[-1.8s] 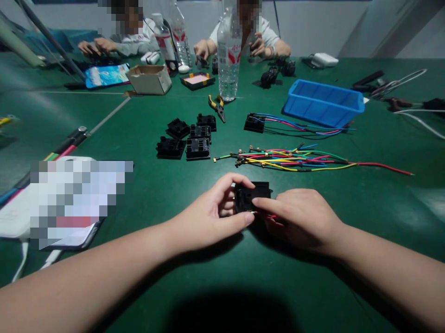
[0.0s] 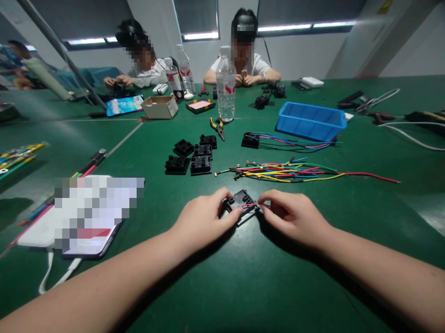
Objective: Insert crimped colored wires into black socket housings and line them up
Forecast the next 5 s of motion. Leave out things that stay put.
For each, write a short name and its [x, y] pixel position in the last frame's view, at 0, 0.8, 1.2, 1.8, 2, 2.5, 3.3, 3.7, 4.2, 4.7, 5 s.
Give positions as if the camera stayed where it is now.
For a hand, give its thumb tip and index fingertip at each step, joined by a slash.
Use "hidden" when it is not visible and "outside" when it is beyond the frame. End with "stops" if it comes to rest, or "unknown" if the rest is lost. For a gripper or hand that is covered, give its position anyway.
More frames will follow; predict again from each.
black socket housing: [243, 206] [240, 209] [239, 207] [234, 210] [234, 210] [233, 207] stops
short red crimped wire: [256, 204] [253, 210] [250, 211] [247, 218] [248, 218] [252, 214] [248, 219] [249, 216] stops
left hand: [243, 209]/[232, 206] [237, 204]/[228, 206] [237, 202]/[230, 203] [245, 218]/[242, 201] [244, 218]/[243, 204] [242, 213]/[239, 199] [237, 216]/[240, 197] stops
right hand: [263, 210]/[259, 208] [263, 217]/[260, 218] [262, 224]/[258, 223] [261, 225]/[251, 222] [259, 227]/[251, 223] [267, 222]/[263, 222] [263, 223]/[255, 222] [263, 221]/[259, 221] [261, 219]/[254, 216] [267, 204]/[260, 202] [272, 186]/[269, 186]

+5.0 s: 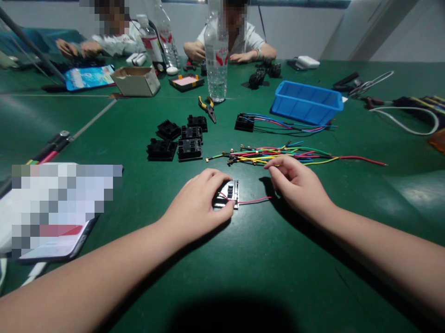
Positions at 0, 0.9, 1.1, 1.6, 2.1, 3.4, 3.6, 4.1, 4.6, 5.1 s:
black socket housing: [225, 194] [225, 194] [226, 193] [227, 193] [226, 194] [235, 193] stops
long red crimped wire: [337, 158] [337, 158] [337, 158] [337, 158] [337, 158] [337, 158] [336, 156] [320, 158] [339, 176] [316, 178]
left hand: [232, 202]/[234, 184] [233, 201]/[234, 184] [234, 199]/[234, 183] [234, 200]/[234, 184] [234, 202]/[236, 185] [234, 194]/[236, 181] stops
right hand: [269, 171]/[265, 171] [256, 194]/[250, 193] [254, 196]/[259, 204] [256, 195]/[267, 206] [255, 195]/[267, 207] [284, 157]/[283, 156] [286, 157]/[285, 158] [293, 156]/[286, 154] [284, 168]/[280, 168] [278, 181]/[269, 176]

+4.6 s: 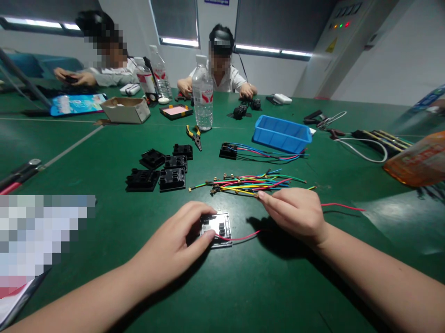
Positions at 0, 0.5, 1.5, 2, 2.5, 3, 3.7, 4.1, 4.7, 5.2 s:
long red crimped wire: [313, 205] [292, 209] [283, 223] [281, 221] stops
left hand: [213, 230]/[217, 217] [214, 231]/[217, 217] [206, 239]/[218, 220] [208, 238]/[218, 221] [214, 238]/[218, 222] [215, 240]/[217, 223] [217, 239]/[214, 225] stops
right hand: [263, 200]/[259, 200] [256, 215]/[248, 209] [247, 234]/[239, 230] [248, 228]/[238, 226] [248, 231]/[239, 228] stops

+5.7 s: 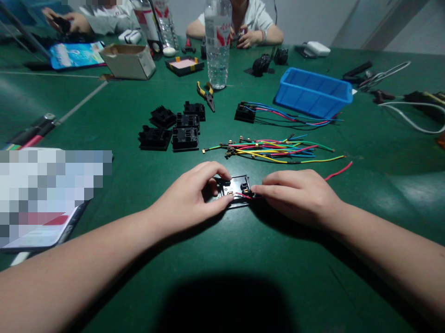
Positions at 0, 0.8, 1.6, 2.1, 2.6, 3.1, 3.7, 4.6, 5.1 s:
right hand: [267, 194]/[253, 191] [265, 194]/[252, 191] [263, 202]/[246, 195] [264, 197]/[249, 192] [266, 195]/[254, 194] [266, 195]/[258, 192] [266, 194]/[260, 193] [264, 195]/[255, 192] [242, 196]/[259, 201]

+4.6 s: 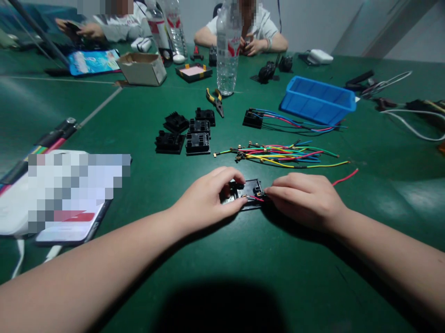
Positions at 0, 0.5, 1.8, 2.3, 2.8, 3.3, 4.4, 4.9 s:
black socket housing: [248, 193] [241, 197] [241, 206] [233, 201] [233, 202] [233, 202] [228, 205] [226, 205]
long red crimped wire: [309, 191] [304, 190] [310, 202] [300, 196] [298, 194] [299, 195] [294, 203] [294, 203]
yellow crimped wire: [307, 166] [307, 166] [307, 166] [307, 166] [307, 166] [307, 166] [298, 165] [290, 165]
left hand: [246, 200]/[244, 188] [245, 201]/[246, 186] [240, 201]/[243, 192] [243, 189]/[240, 186] [247, 193]/[242, 186] [248, 192]/[241, 187] [243, 188]/[242, 189] [242, 189]/[242, 186]
right hand: [274, 197]/[266, 195] [255, 198]/[269, 203] [258, 200]/[269, 204] [254, 198]/[266, 203] [258, 202]/[255, 201] [259, 200]/[249, 196] [275, 165]/[273, 165] [276, 168]/[276, 170]

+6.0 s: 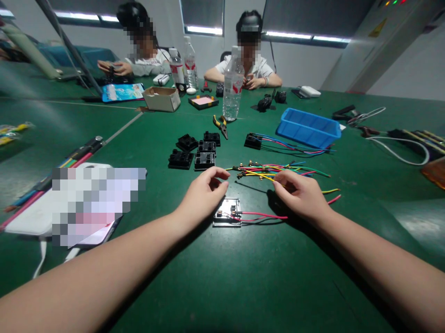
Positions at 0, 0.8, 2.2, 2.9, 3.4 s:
yellow crimped wire: [291, 187] [281, 188] [286, 199] stops
left hand: [229, 183]/[230, 178] [233, 185]/[233, 184] [244, 214]/[249, 196] [236, 211]/[247, 189] [238, 210]/[247, 192]
right hand: [275, 186]/[275, 187] [274, 193]/[272, 194] [271, 202]/[258, 197] [270, 206]/[257, 200] [269, 206]/[256, 200]

